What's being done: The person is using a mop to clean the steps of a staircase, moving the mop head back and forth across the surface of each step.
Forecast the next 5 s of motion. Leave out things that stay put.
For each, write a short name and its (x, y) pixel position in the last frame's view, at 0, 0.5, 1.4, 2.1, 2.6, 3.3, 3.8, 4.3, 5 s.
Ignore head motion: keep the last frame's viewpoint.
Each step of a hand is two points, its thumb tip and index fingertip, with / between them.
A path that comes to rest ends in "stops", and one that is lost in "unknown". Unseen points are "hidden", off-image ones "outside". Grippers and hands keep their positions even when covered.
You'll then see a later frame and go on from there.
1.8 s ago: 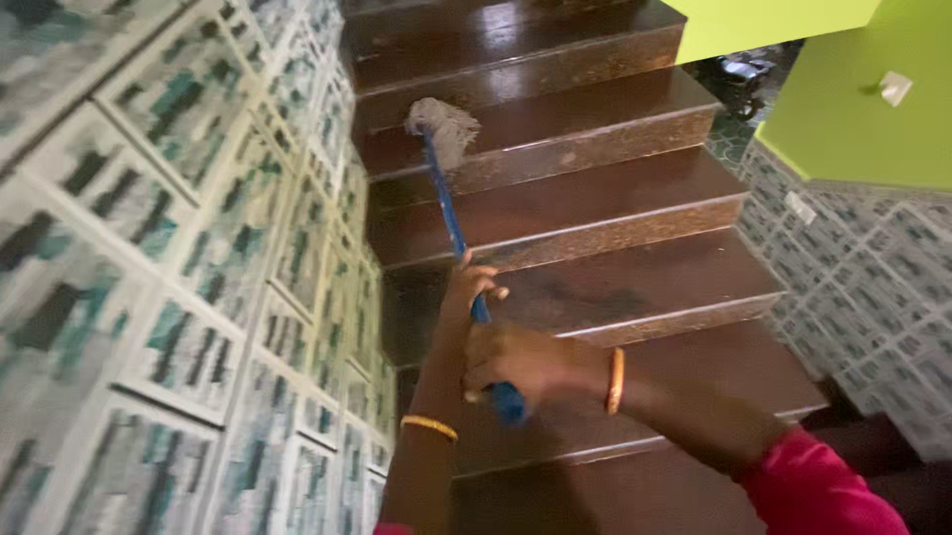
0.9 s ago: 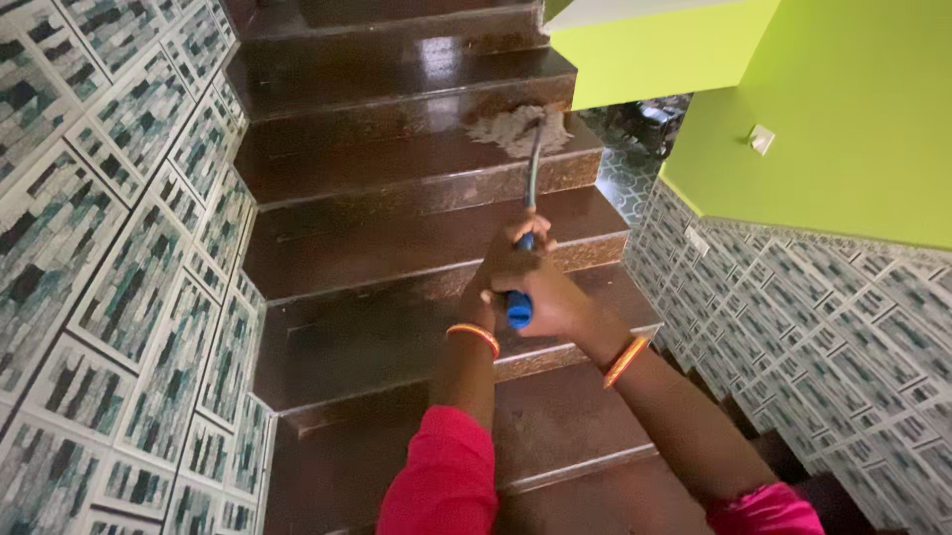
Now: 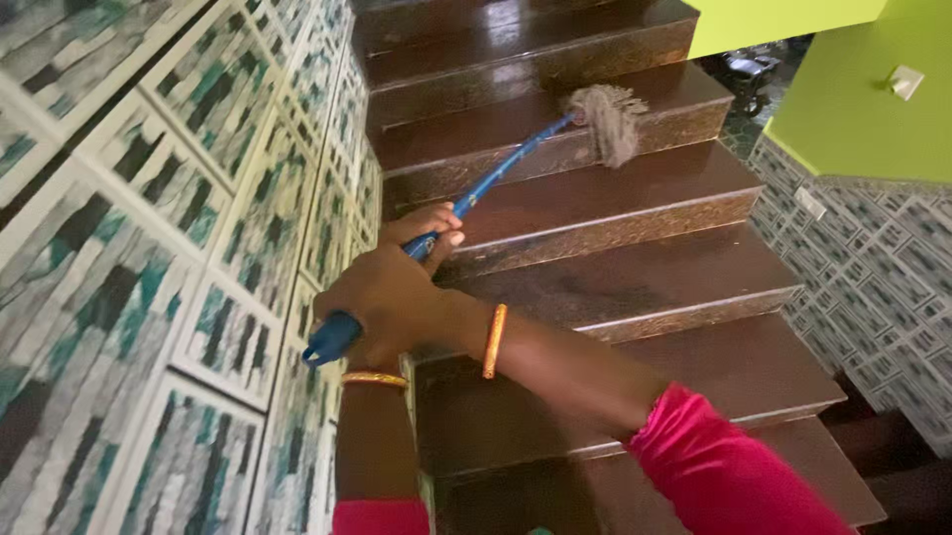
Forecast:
blue-handled string mop: (491, 180) (325, 208) (560, 204) (726, 193) (567, 196) (358, 223) (411, 209) (483, 197) (490, 237)
left hand: (456, 242)/(448, 228) (335, 265)/(316, 249) (598, 256)/(589, 259) (734, 252)/(726, 245) (552, 262)/(542, 251) (353, 295)/(340, 293) (427, 303)/(417, 308) (509, 290)/(500, 299) (533, 298)/(519, 308)
right hand: (346, 351)/(342, 327) (241, 415)/(227, 387) (603, 392)/(596, 376) (701, 337)/(697, 327) (474, 355)/(456, 340) (253, 483)/(222, 467) (389, 481)/(360, 463) (519, 437)/(513, 427) (500, 412)/(520, 399)

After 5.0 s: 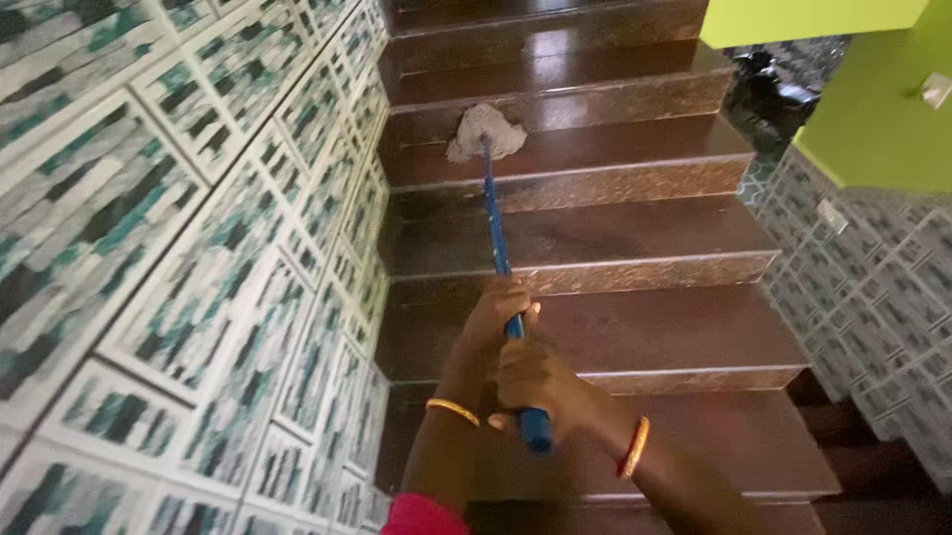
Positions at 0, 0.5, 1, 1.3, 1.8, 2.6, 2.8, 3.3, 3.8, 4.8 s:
blue-handled string mop: (497, 238) (377, 242) (413, 243) (505, 240) (714, 237) (527, 231) (426, 232) (310, 248) (445, 238) (719, 208)
left hand: (540, 305)/(524, 313) (392, 328)/(390, 324) (433, 297)/(432, 293) (581, 324)/(572, 315) (783, 333)/(757, 320) (500, 319)/(482, 310) (384, 319)/(367, 315) (311, 333)/(295, 334) (525, 309)/(507, 312) (655, 269)/(664, 244)
right hand: (491, 421)/(513, 409) (317, 482)/(329, 463) (408, 385)/(413, 377) (560, 385)/(570, 378) (762, 386)/(784, 389) (405, 381)/(388, 364) (283, 408)/(268, 396) (247, 437)/(240, 427) (516, 391)/(498, 375) (676, 290)/(686, 285)

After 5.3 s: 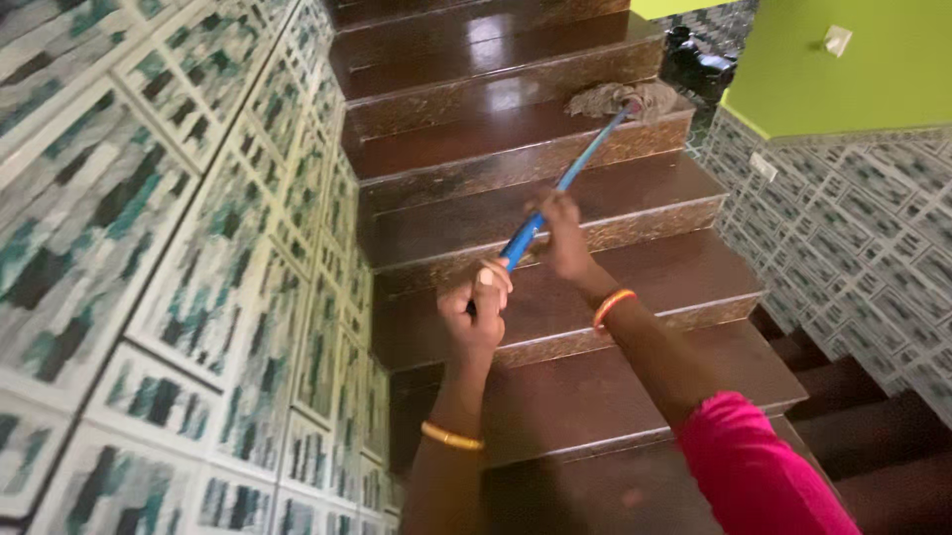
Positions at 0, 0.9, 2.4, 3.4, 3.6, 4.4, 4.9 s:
blue-handled string mop: (570, 175) (278, 217) (592, 132) (290, 201) (314, 202) (589, 160) (637, 159)
left hand: (483, 276)/(496, 304) (273, 367)/(295, 364) (499, 256)/(502, 278) (280, 334)/(288, 340) (201, 387)/(232, 368) (538, 291)/(548, 295) (621, 282)/(628, 295)
right hand: (530, 245)/(531, 205) (323, 274)/(311, 264) (543, 184)/(549, 171) (308, 258)/(313, 245) (312, 277)/(315, 260) (563, 218)/(557, 209) (588, 207)/(598, 198)

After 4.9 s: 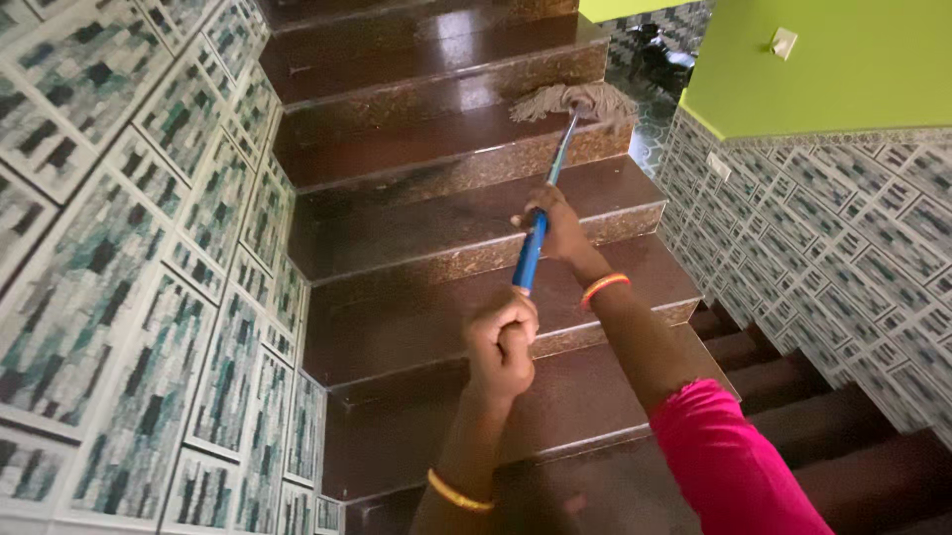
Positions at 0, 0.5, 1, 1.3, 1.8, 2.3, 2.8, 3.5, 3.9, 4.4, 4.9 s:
blue-handled string mop: (553, 175) (386, 162) (211, 197) (199, 204) (357, 180) (548, 165) (562, 171) (275, 233) (225, 218) (277, 197) (422, 179)
left hand: (517, 319)/(524, 334) (299, 307)/(311, 325) (224, 346)/(237, 356) outside (123, 356)/(183, 339) (414, 278)/(429, 285) (490, 322)/(487, 326) (315, 340)/(304, 349) (166, 328)/(171, 346) (203, 410)/(200, 408) (323, 341)/(333, 336)
right hand: (518, 220)/(528, 211) (374, 225)/(375, 215) (242, 261)/(245, 249) (178, 264)/(195, 251) (324, 253)/(318, 235) (498, 212)/(512, 200) (499, 209)/(519, 206) (289, 266)/(300, 260) (216, 265)/(242, 262) (268, 266)/(261, 254) (388, 254)/(390, 246)

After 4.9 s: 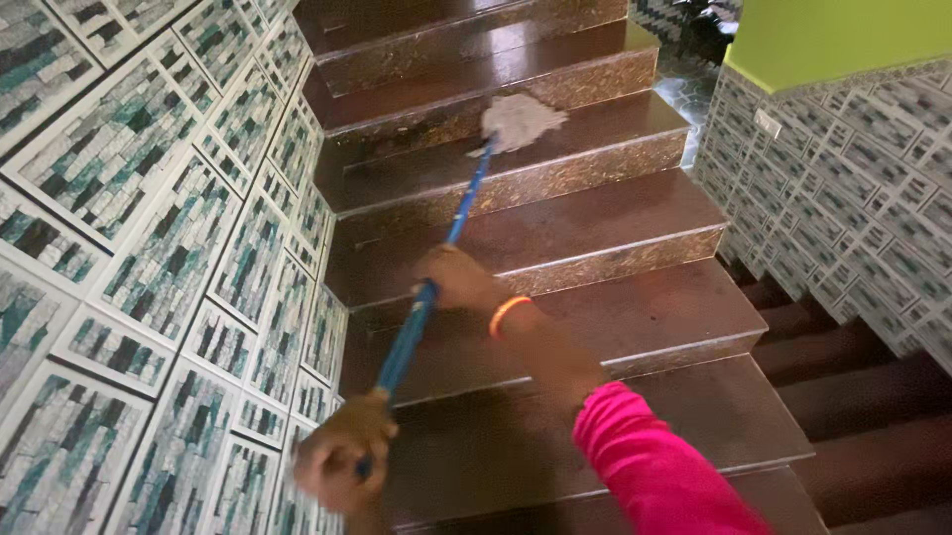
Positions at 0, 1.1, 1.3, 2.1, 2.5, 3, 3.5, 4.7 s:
blue-handled string mop: (460, 220) (434, 212) (333, 237) (220, 280) (352, 253) (532, 219) (595, 235) (266, 261)
left hand: (354, 448)/(366, 436) (373, 408)/(368, 424) (277, 439)/(275, 451) outside (107, 524)/(140, 508) (420, 353)/(435, 373) (538, 422)/(544, 440) (195, 484)/(191, 502)
right hand: (421, 298)/(423, 288) (424, 264)/(429, 229) (343, 291)/(346, 250) (224, 347)/(215, 336) (323, 316)/(327, 305) (497, 260)/(512, 252) (559, 264)/(579, 257) (281, 317)/(288, 311)

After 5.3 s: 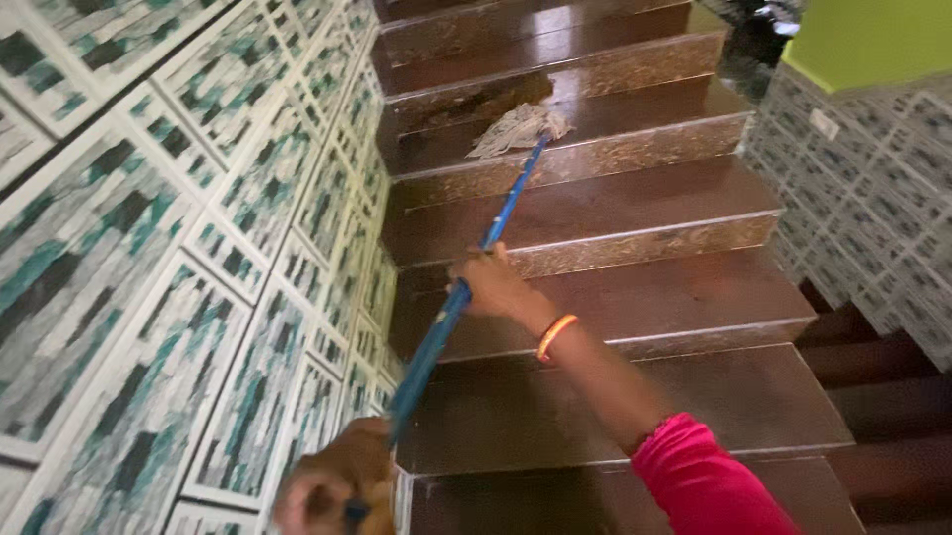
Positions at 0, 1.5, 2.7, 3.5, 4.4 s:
blue-handled string mop: (495, 229) (455, 193) (368, 214) (562, 192) (628, 196)
left hand: (316, 484)/(353, 483) (318, 363)/(331, 378) (266, 387)/(307, 378) (439, 328)/(456, 333) (568, 336)/(571, 348)
right hand: (452, 296)/(459, 288) (434, 245)/(449, 240) (364, 288)/(358, 276) (527, 258)/(528, 255) (568, 237)/(581, 225)

